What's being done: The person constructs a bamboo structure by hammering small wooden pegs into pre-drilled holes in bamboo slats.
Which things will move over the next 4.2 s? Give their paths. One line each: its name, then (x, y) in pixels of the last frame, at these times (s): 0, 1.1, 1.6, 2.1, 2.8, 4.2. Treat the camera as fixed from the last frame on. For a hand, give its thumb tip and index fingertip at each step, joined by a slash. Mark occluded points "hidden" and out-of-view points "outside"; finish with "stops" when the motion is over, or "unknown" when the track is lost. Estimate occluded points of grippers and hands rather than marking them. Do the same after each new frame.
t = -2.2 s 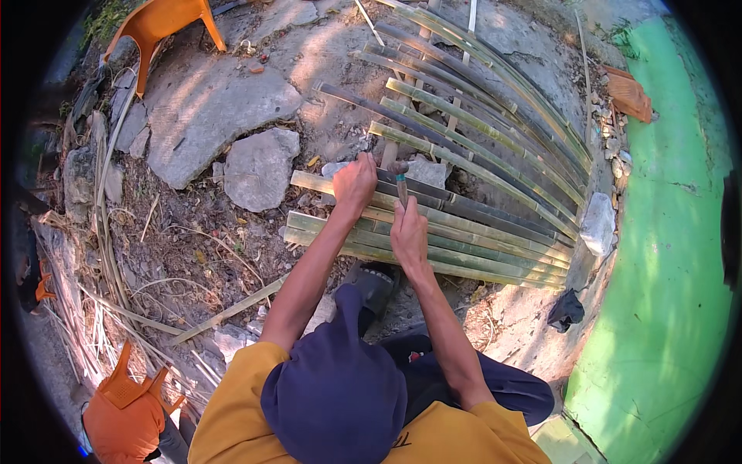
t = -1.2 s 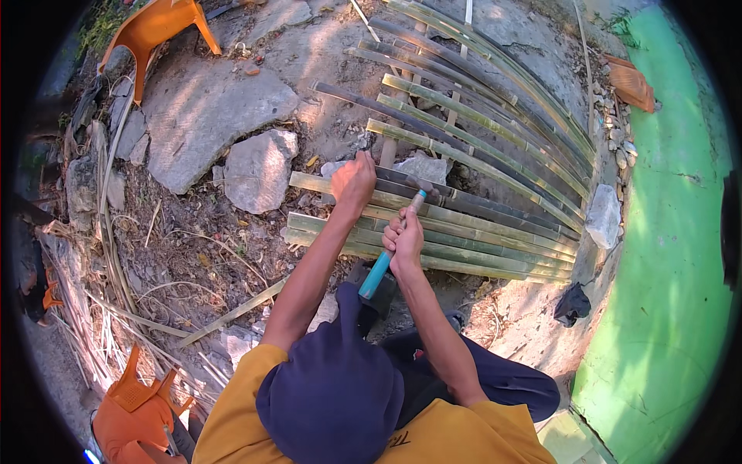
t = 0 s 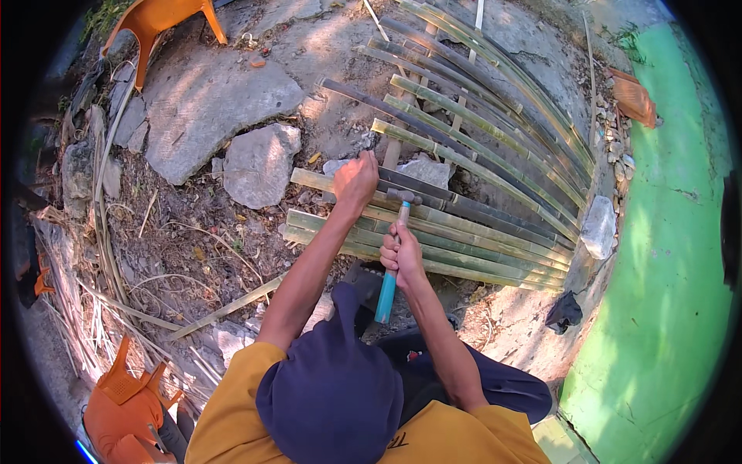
hammer with teal handle: (397, 246) (396, 236) (406, 243) (407, 243) (405, 248) (407, 231)

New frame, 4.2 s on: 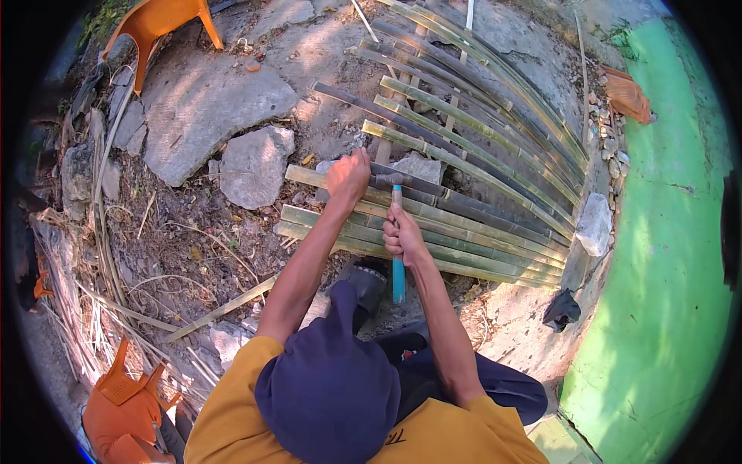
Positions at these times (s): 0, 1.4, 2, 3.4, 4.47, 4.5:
hammer with teal handle: (397, 230) (433, 207) (440, 211) (457, 202) (474, 250) (474, 251)
left hand: (365, 148)/(357, 160) (368, 154)/(363, 164) (367, 156)/(362, 166) (369, 151)/(360, 161) (389, 180)/(375, 161) (388, 180)/(375, 160)
right hand: (401, 205)/(395, 221) (426, 209)/(424, 197) (431, 208)/(429, 199) (451, 203)/(457, 201) (470, 252)/(476, 255) (470, 252)/(476, 255)

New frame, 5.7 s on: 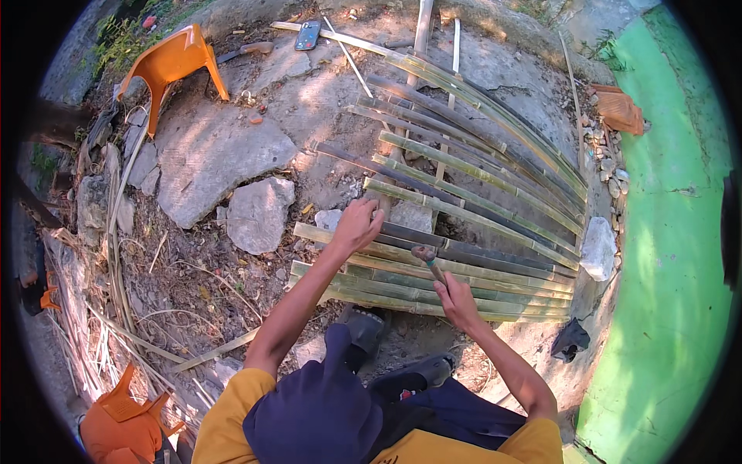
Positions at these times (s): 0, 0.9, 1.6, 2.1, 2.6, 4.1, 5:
hammer with teal handle: (439, 276) (432, 251) (436, 237) (441, 238) (440, 233) (434, 231) (400, 290)
left hand: (381, 212)/(374, 205) (368, 209)/(362, 200) (369, 214)/(368, 204) (371, 213)/(370, 203) (370, 213)/(370, 204) (372, 211)/(369, 204) (371, 212)/(362, 217)
right hand: (436, 280)/(442, 282) (427, 255)/(426, 249) (433, 242)/(431, 237) (435, 231)/(431, 229) (437, 235)/(434, 233) (432, 231)/(433, 228) (407, 268)/(392, 275)

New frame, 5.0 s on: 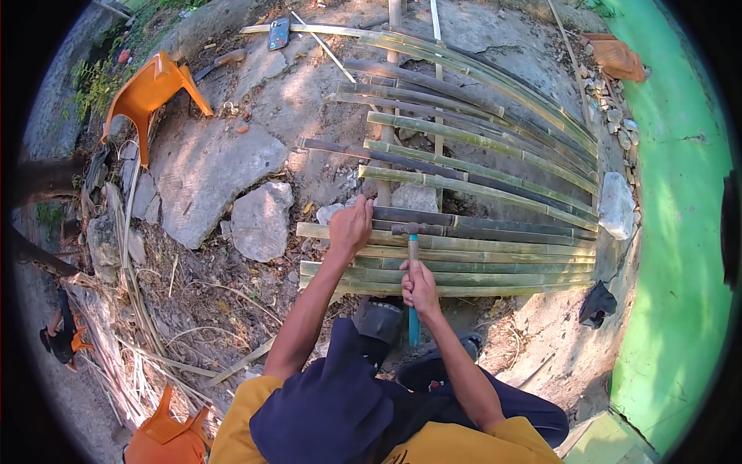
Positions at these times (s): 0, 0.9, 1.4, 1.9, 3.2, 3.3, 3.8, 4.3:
hammer with teal handle: (413, 276) (414, 274) (425, 258) (441, 238) (449, 230) (441, 209) (446, 225) (438, 201)
left hand: (371, 199)/(363, 206) (370, 199)/(364, 205) (361, 191)/(356, 198) (362, 179)/(361, 198) stops
right hand: (417, 252)/(403, 262) (410, 248)/(403, 263) (421, 257)/(417, 249) (435, 244)/(435, 233) (437, 232)/(439, 218) (436, 219)/(440, 207) (433, 229)/(437, 214) (431, 203)/(433, 199)

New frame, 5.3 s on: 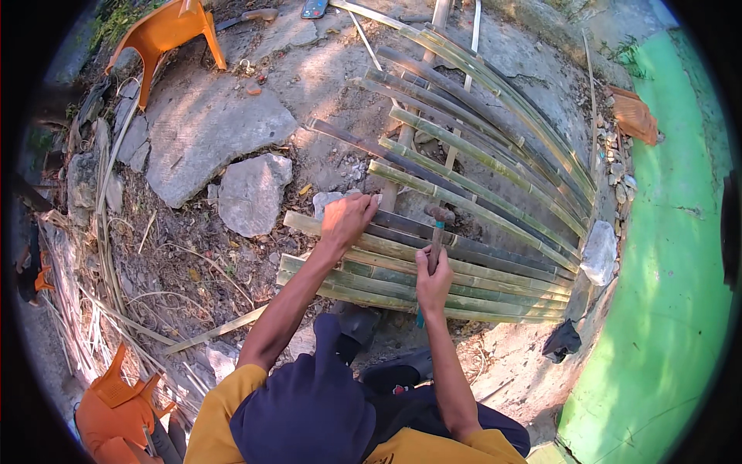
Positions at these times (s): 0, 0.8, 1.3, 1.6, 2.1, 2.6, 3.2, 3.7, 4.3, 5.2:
hammer with teal handle: (432, 258) (414, 220) (426, 232) (428, 257) (422, 254) (422, 253) (406, 248) (413, 241) (414, 238) (412, 228)
left hand: (375, 196)/(363, 205) (358, 259)/(368, 200) (359, 239)/(350, 197) (356, 250)/(346, 208) (360, 225)/(343, 203) (367, 206)/(354, 202) (352, 196)/(341, 195) (366, 227)/(349, 194) (354, 179)/(348, 202) (353, 179)/(347, 201)
right hand: (416, 248)/(425, 248) (394, 236)/(413, 220) (408, 243)/(425, 232) (405, 267)/(424, 249) (406, 263)/(421, 250) (409, 258)/(419, 253) (398, 252)/(404, 248) (412, 247)/(413, 240) (413, 238)/(412, 226) (413, 236)/(419, 228)

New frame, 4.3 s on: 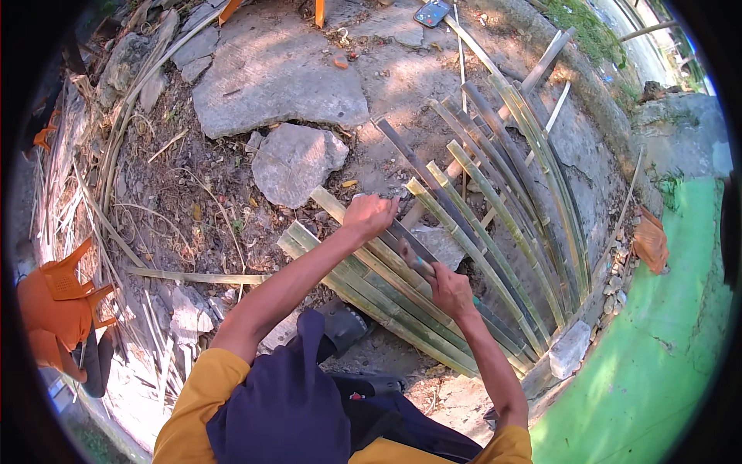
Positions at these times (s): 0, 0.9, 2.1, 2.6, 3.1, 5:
hammer with teal handle: (429, 274) (434, 265) (435, 274) (421, 266) (419, 268) (411, 263)
right hand: (428, 274)/(431, 262) (432, 273)/(440, 268) (426, 272)/(426, 271) (416, 266)/(425, 267) (414, 266)/(423, 268) (411, 260)/(419, 262)

